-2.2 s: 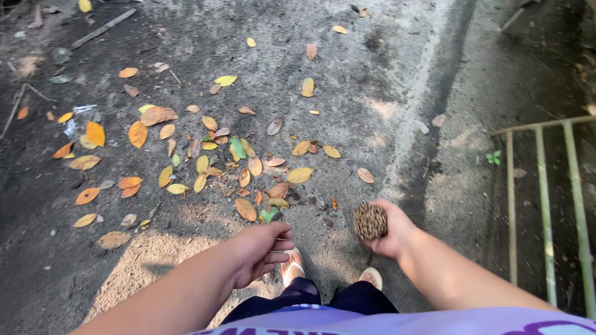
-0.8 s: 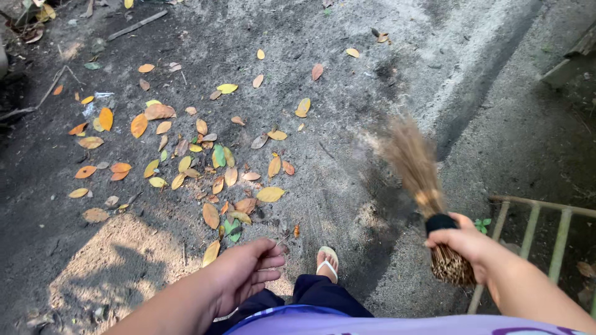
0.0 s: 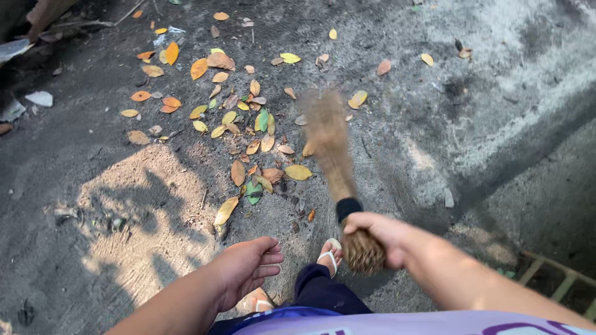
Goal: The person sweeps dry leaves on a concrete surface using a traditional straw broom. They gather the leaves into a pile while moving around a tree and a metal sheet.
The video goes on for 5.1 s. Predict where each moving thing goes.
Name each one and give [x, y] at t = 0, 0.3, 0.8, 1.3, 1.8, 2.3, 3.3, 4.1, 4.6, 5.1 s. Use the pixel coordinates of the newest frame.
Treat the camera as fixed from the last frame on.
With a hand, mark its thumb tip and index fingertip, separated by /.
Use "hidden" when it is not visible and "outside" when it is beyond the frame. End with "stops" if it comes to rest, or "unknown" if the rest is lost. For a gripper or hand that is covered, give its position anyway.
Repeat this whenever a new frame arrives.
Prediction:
straw broom with black band: [343, 191] [285, 243] [349, 174] [256, 203] [230, 219] [239, 220] [209, 180] [264, 197] [251, 179] [268, 109]
dry yellow and orange leaves: [228, 121] [228, 121] [258, 101] [240, 114] [231, 116] [214, 114] [198, 94] [198, 94] [198, 94] [214, 81]
left hand: [273, 240]/[279, 252] [270, 235]/[280, 248] [262, 272]/[276, 277] [205, 317]/[223, 314] outside/[212, 329] [191, 310]/[210, 306] [187, 255]/[203, 253] [187, 239]/[207, 236] [194, 224]/[211, 224] [196, 215]/[213, 215]
right hand: [345, 227]/[338, 242] [301, 239]/[302, 255] [340, 196]/[343, 216] [258, 195]/[261, 205] [230, 216]/[233, 224] [231, 238]/[237, 251] [209, 166]/[215, 174] [265, 181]/[272, 188] [255, 179]/[263, 192] [261, 109]/[265, 117]

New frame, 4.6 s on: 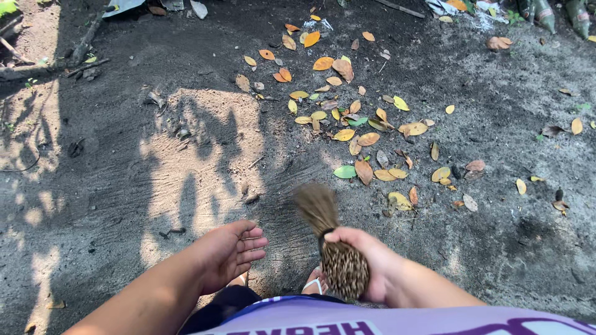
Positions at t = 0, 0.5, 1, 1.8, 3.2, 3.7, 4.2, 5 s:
straw broom with black band: [329, 236] [392, 189] [279, 188] [239, 130] [260, 110] [263, 73] [229, 16] outside
dry yellow and orange leaves: [359, 126] [362, 122] [371, 132] [371, 132] [351, 118] [370, 108] [370, 108] [371, 72]
left hand: [252, 225]/[263, 236] [261, 220]/[270, 230] [249, 177]/[257, 190] [225, 155]/[235, 169] [199, 147]/[210, 159] [200, 103]/[207, 115] [190, 46]/[202, 65] [206, 13]/[214, 28]
right hand: [332, 241]/[328, 257] [386, 184]/[383, 193] [299, 179]/[288, 190] [256, 121]/[245, 134] [246, 112]/[240, 121] [266, 65]/[258, 74] [246, 6]/[237, 19] outside

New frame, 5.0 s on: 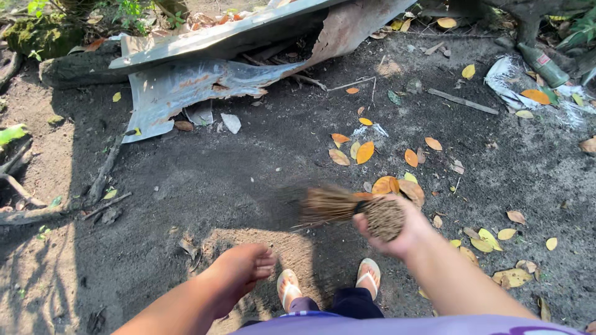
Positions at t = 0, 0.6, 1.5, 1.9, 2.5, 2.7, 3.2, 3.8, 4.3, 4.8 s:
straw broom with black band: [356, 208] [357, 217] [289, 145] [340, 101] [357, 77] [352, 66] [320, 54] [308, 44] [320, 55] [320, 64]
dry yellow and orange leaves: [428, 200] [418, 197] [418, 197] [434, 176] [380, 133] [367, 117] [326, 65] stops
left hand: [266, 250]/[275, 259] [306, 215]/[310, 220] [275, 145]/[280, 154] [250, 112]/[257, 123] [250, 79]/[255, 92] [241, 78]/[247, 90] [250, 53]/[252, 69] [257, 47]/[259, 61] [266, 40]/[268, 56] [279, 46]/[283, 63]
right hand: [381, 196]/[365, 205] [390, 209]/[377, 221] [305, 138]/[295, 148] [346, 87]/[337, 91] [376, 62]/[364, 63] [344, 57]/[339, 62] [337, 42]/[327, 44] [315, 32]/[307, 33] [328, 46]/[320, 51] [330, 61]/[322, 66]

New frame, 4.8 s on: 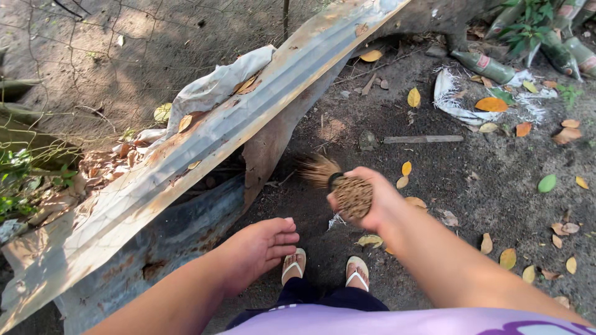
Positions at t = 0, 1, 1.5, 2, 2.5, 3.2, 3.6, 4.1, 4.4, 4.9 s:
straw broom with black band: [337, 183] [479, 224] [449, 277] [522, 326] [571, 293] [584, 267] [585, 279] [586, 266] [583, 273] outside
dry yellow and orange leaves: [494, 242] outside outside outside outside outside outside stops
left hand: [287, 222]/[297, 230] [363, 191]/[361, 203] [396, 228]/[387, 239] [430, 260]/[417, 270] [466, 268]/[451, 278] [497, 258]/[477, 272] [512, 222]/[488, 237] outside outside outside
right hand: [351, 173]/[341, 184] [485, 224]/[472, 229] [485, 287]/[469, 295] outside [574, 317]/[570, 309] outside/[581, 268] outside/[576, 305] outside outside outside

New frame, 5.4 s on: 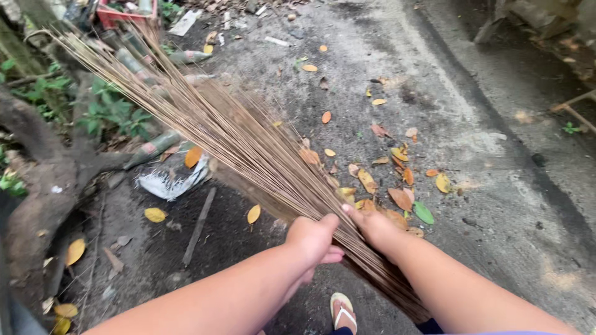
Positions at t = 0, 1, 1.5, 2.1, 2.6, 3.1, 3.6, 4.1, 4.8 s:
straw broom with black band: [268, 181] [377, 250] [281, 208] [326, 231] [359, 209] [362, 197] [462, 241] [407, 188] [413, 192]
dry yellow and orange leaves: [372, 186] [372, 186] [295, 139] [293, 141] [294, 131] [322, 133] [335, 121] [330, 120] [330, 135]
left hand: [336, 216]/[337, 231] [267, 180]/[266, 188] [239, 182]/[239, 193] [252, 175]/[251, 184] [273, 166]/[272, 175] [304, 180]/[303, 188] [346, 172]/[343, 181] [362, 166]/[358, 175] [379, 157]/[377, 168]
right hand: [348, 207]/[352, 226] [366, 272]/[366, 286] [287, 230]/[283, 244] [314, 231]/[310, 244] [354, 229]/[348, 242] [364, 214]/[360, 227] [438, 235]/[433, 247] [425, 211]/[414, 217] [419, 210]/[413, 219]

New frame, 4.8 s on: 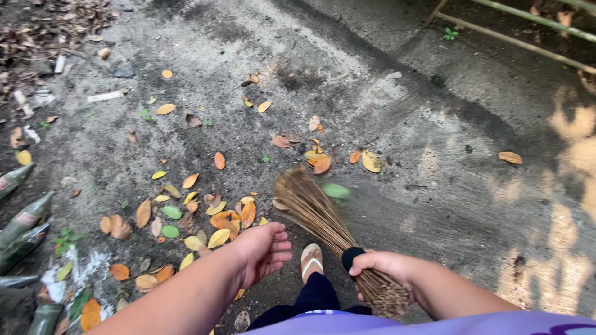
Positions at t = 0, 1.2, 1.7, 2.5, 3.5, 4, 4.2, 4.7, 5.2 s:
straw broom with black band: [339, 242] [435, 188] [504, 170] [388, 156] [292, 94] [307, 81] [253, 85] [207, 103] [192, 90]
dry yellow and orange leaves: [214, 209] [195, 197] [195, 197] [195, 197] [195, 197] [195, 197] [195, 197] [116, 197] [109, 220]
left hand: [280, 228]/[286, 239] [335, 183]/[336, 194] [351, 160]/[352, 170] [334, 157]/[339, 166] [258, 152]/[266, 155] [234, 161]/[244, 164] [226, 154]/[235, 157] [213, 151]/[224, 152] [224, 173]/[233, 171]
right hand: [356, 271]/[354, 275] [466, 230]/[453, 212] [504, 194]/[506, 197] [402, 177]/[396, 176] [319, 98]/[317, 103] [293, 89]/[298, 96] [242, 88]/[249, 95] [221, 85]/[237, 91] [208, 92]/[221, 91]

